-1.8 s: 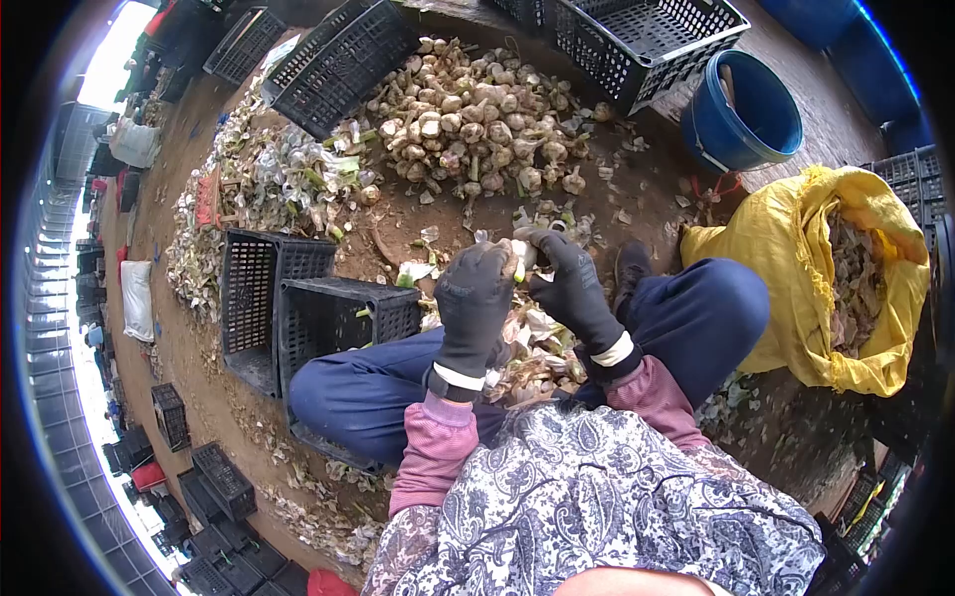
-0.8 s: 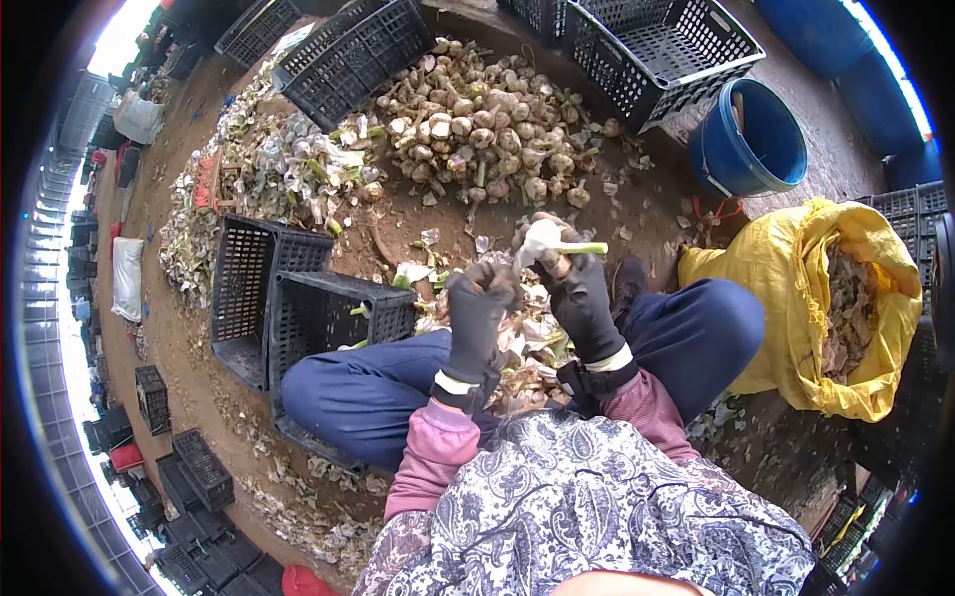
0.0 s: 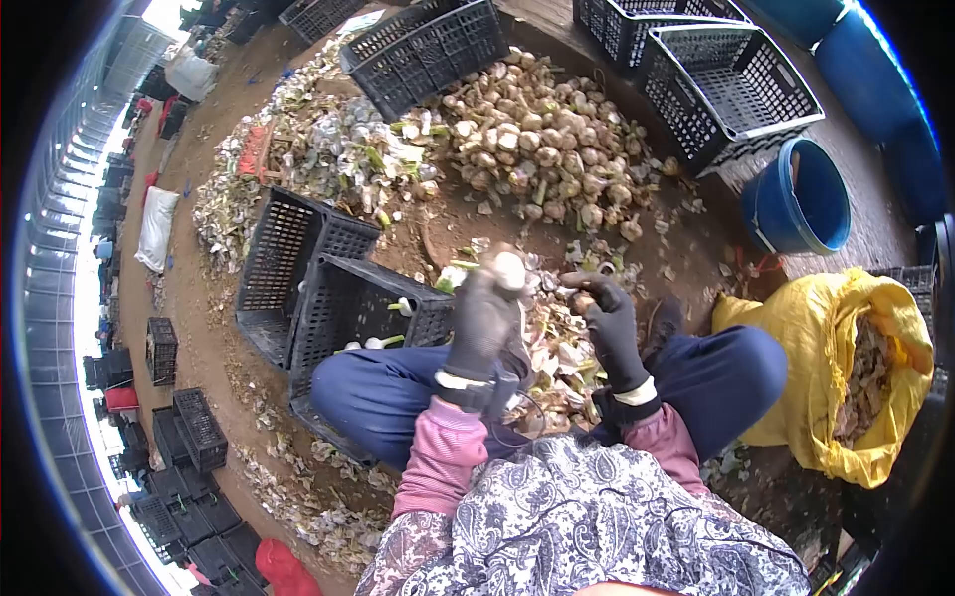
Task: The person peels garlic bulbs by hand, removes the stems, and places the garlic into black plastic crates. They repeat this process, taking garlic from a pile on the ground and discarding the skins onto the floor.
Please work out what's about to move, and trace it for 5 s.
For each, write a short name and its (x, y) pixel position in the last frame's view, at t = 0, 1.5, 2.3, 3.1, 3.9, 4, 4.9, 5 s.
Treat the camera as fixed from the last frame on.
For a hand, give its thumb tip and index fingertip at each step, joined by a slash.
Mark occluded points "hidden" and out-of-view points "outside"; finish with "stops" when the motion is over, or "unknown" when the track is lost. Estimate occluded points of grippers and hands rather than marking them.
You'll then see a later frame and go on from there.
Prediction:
garlic bulb with green stem: (507, 271) (313, 276) stops
garlic bulb with green stem: hidden hidden (579, 275) (567, 273) (543, 282) (543, 278) (541, 290) (543, 293)
black plastic crate: (295, 268) (320, 234) (316, 266) stops
left hand: (483, 265)/(500, 250) (397, 193)/(392, 166) (564, 249)/(572, 233) (574, 288)/(567, 244) (568, 311)/(553, 261) (570, 310)/(551, 259) (547, 281)/(564, 264) (557, 282)/(574, 264)
right hand: (577, 299)/(570, 279) (580, 285)/(573, 270) (575, 272)/(590, 239) (611, 286)/(568, 256) (592, 290)/(585, 286) (591, 290)/(588, 291) (572, 321)/(574, 287) (585, 310)/(584, 287)

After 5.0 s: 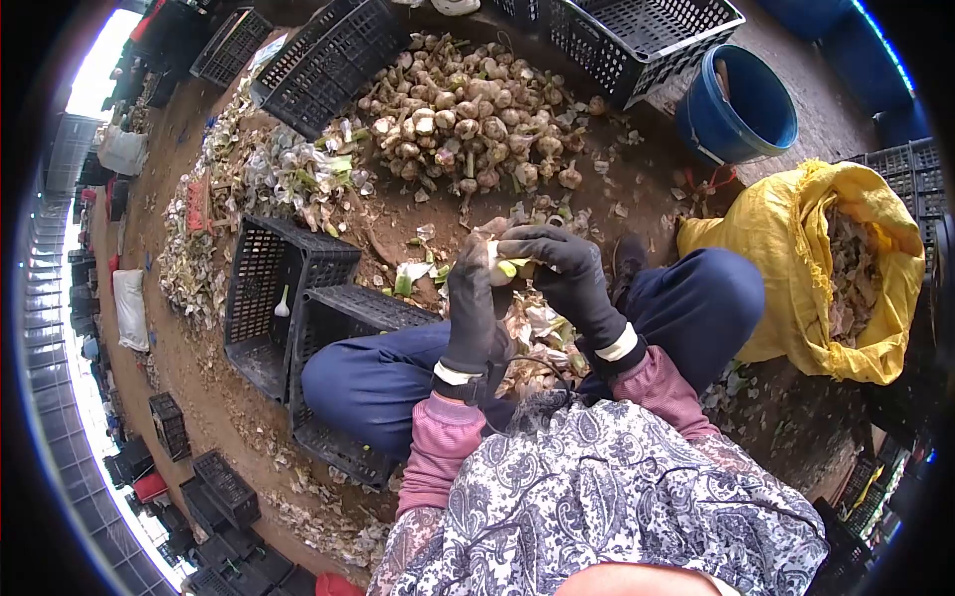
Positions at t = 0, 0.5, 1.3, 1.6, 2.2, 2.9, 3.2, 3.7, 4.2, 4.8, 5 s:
garlic bulb with green stem: (498, 262) (507, 254) (560, 206) (537, 218) (504, 245) (282, 267) stops
garlic bulb with long stem: hidden hidden hidden hidden hidden hidden hidden (524, 216) (518, 244) (522, 236) (509, 246)
left hand: (479, 249)/(498, 227) (493, 262)/(492, 226) (524, 273)/(525, 265) (507, 275)/(492, 221) (477, 249)/(477, 220) (477, 183)/(464, 177) (486, 195)/(465, 176) (527, 222)/(520, 191) (529, 267)/(506, 226) (531, 255)/(513, 218) (487, 245)/(517, 232)
right hand: (518, 269)/(508, 246) (523, 292)/(507, 240) (576, 220)/(558, 188) (537, 245)/(539, 199) (534, 244)/(529, 231) (566, 224)/(560, 212) (572, 222)/(565, 210) (559, 215)/(549, 212) (540, 242)/(528, 232) (546, 238)/(540, 226) (538, 252)/(536, 233)

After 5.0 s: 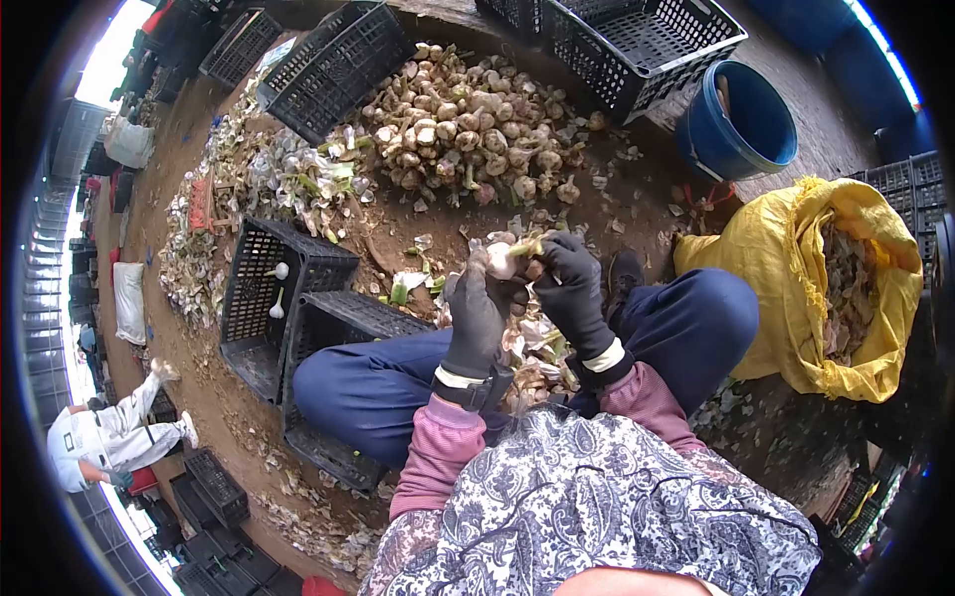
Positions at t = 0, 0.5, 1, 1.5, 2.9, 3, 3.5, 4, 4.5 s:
garlic bulb with long stem: (501, 259) (482, 276) (497, 286) (504, 274) (527, 241) (515, 249) (486, 253) (507, 258) (287, 249)
left hand: (479, 257)/(510, 245) (459, 261)/(485, 240) (470, 263)/(505, 253) (497, 273)/(493, 241) (507, 275)/(493, 232) (515, 278)/(503, 233) (480, 260)/(477, 239) (501, 275)/(491, 246) (308, 275)/(326, 239)
right hand: (529, 266)/(527, 247) (537, 283)/(521, 251) (528, 263)/(520, 253) (505, 302)/(502, 252) (524, 259)/(529, 221) (514, 274)/(518, 227) (516, 271)/(516, 246) (533, 268)/(533, 252) (540, 266)/(528, 252)

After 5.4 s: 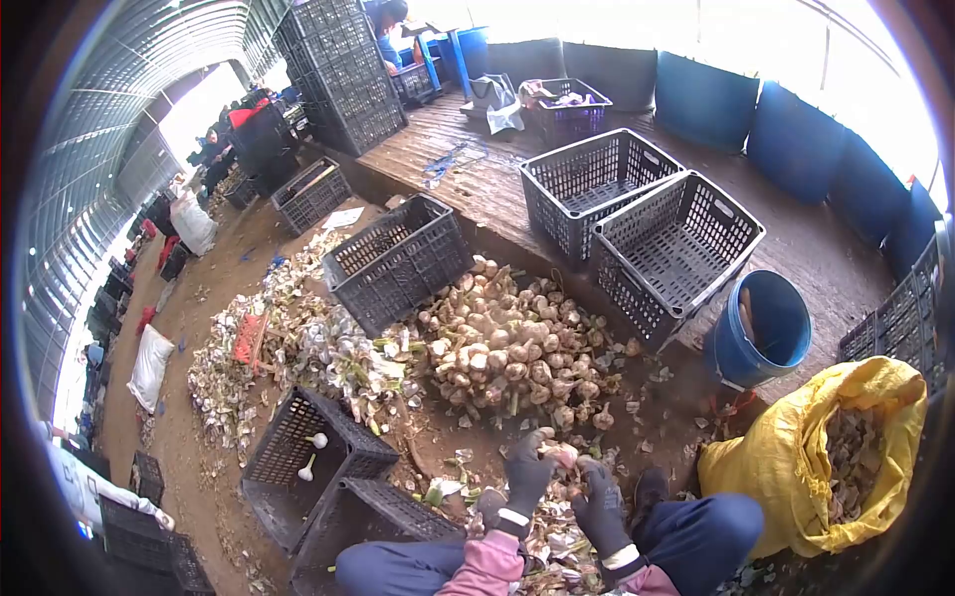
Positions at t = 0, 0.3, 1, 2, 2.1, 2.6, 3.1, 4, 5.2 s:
pinkish garlic bulb: (563, 456) (551, 493) (550, 502) (545, 507) (546, 508) (553, 508) (551, 525) (554, 505) (556, 499)
left hand: (553, 452)/(550, 434) (558, 503)/(550, 480) (558, 521)/(546, 486) (558, 520)/(546, 487) (538, 519)/(547, 495) (543, 507)/(562, 488) (528, 505)/(576, 487) (552, 511)/(544, 496) (546, 503)/(539, 498)
right hand: (573, 492)/(579, 464) (555, 509)/(554, 493) (570, 498)/(561, 490) (569, 508)/(561, 497) (572, 509)/(564, 500) (570, 512)/(565, 505) (618, 477)/(610, 471) (565, 519)/(561, 491) (567, 518)/(567, 487)

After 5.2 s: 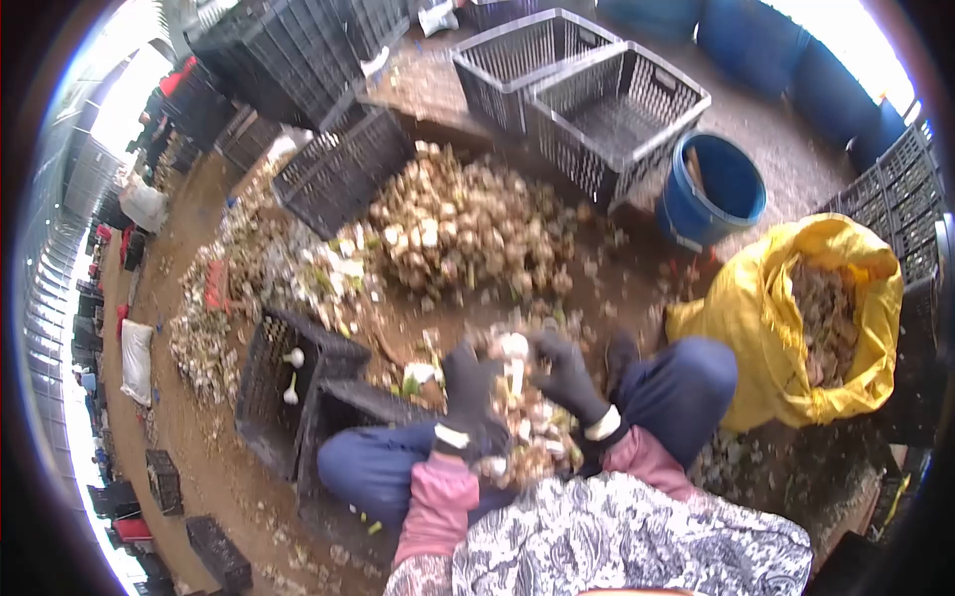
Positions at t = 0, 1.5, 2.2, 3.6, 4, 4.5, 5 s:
pinkish garlic bulb: (513, 349) (336, 334) hidden hidden hidden hidden hidden
left hand: (504, 354)/(497, 349) (331, 349)/(344, 324) (452, 267)/(436, 266) (507, 371)/(474, 337) (507, 361)/(488, 325) (518, 365)/(493, 328) (510, 361)/(492, 329)
right hand: (529, 369)/(522, 333) (536, 345)/(533, 335) (550, 331)/(545, 321) (511, 360)/(503, 348) (531, 342)/(516, 327) stops

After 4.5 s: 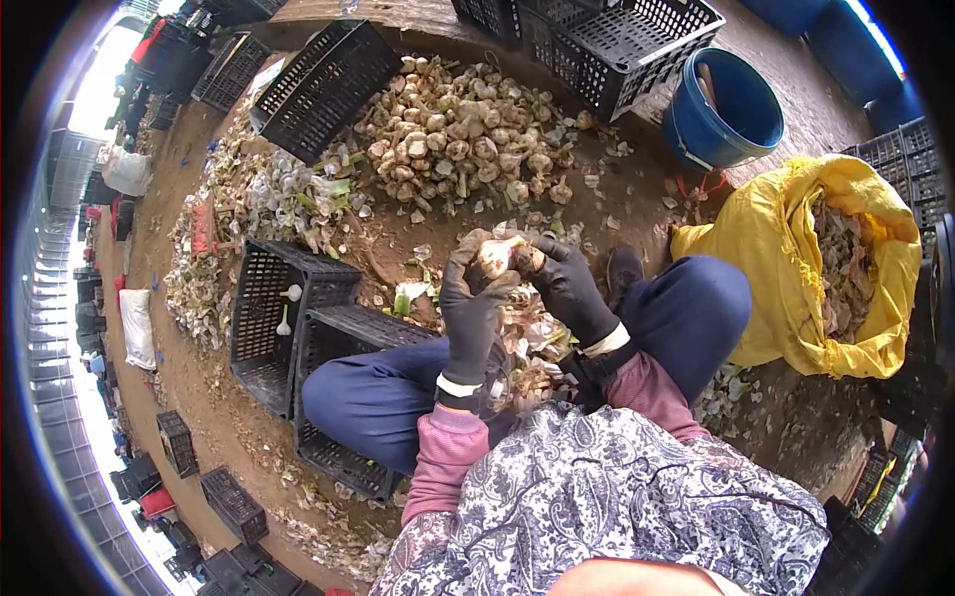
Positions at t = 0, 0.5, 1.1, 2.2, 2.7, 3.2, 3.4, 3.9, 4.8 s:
garlic bulb with short stem: (497, 256) (495, 259) (508, 284) (505, 259) (506, 251) (476, 261) (289, 275) hidden hidden
left hand: (511, 279)/(482, 237) (502, 274)/(481, 238) (482, 264)/(511, 238) (488, 264)/(489, 261) (516, 278)/(499, 244) (460, 260)/(465, 242) (309, 283)/(314, 259) (453, 218)/(444, 223) (489, 247)/(460, 215)
right hand: (522, 256)/(505, 240) (522, 256)/(513, 243) (536, 250)/(537, 233) (507, 285)/(503, 236) (507, 272)/(507, 230) (514, 274)/(506, 260) (525, 263)/(516, 252) (551, 248)/(542, 231) (525, 244)/(517, 236)

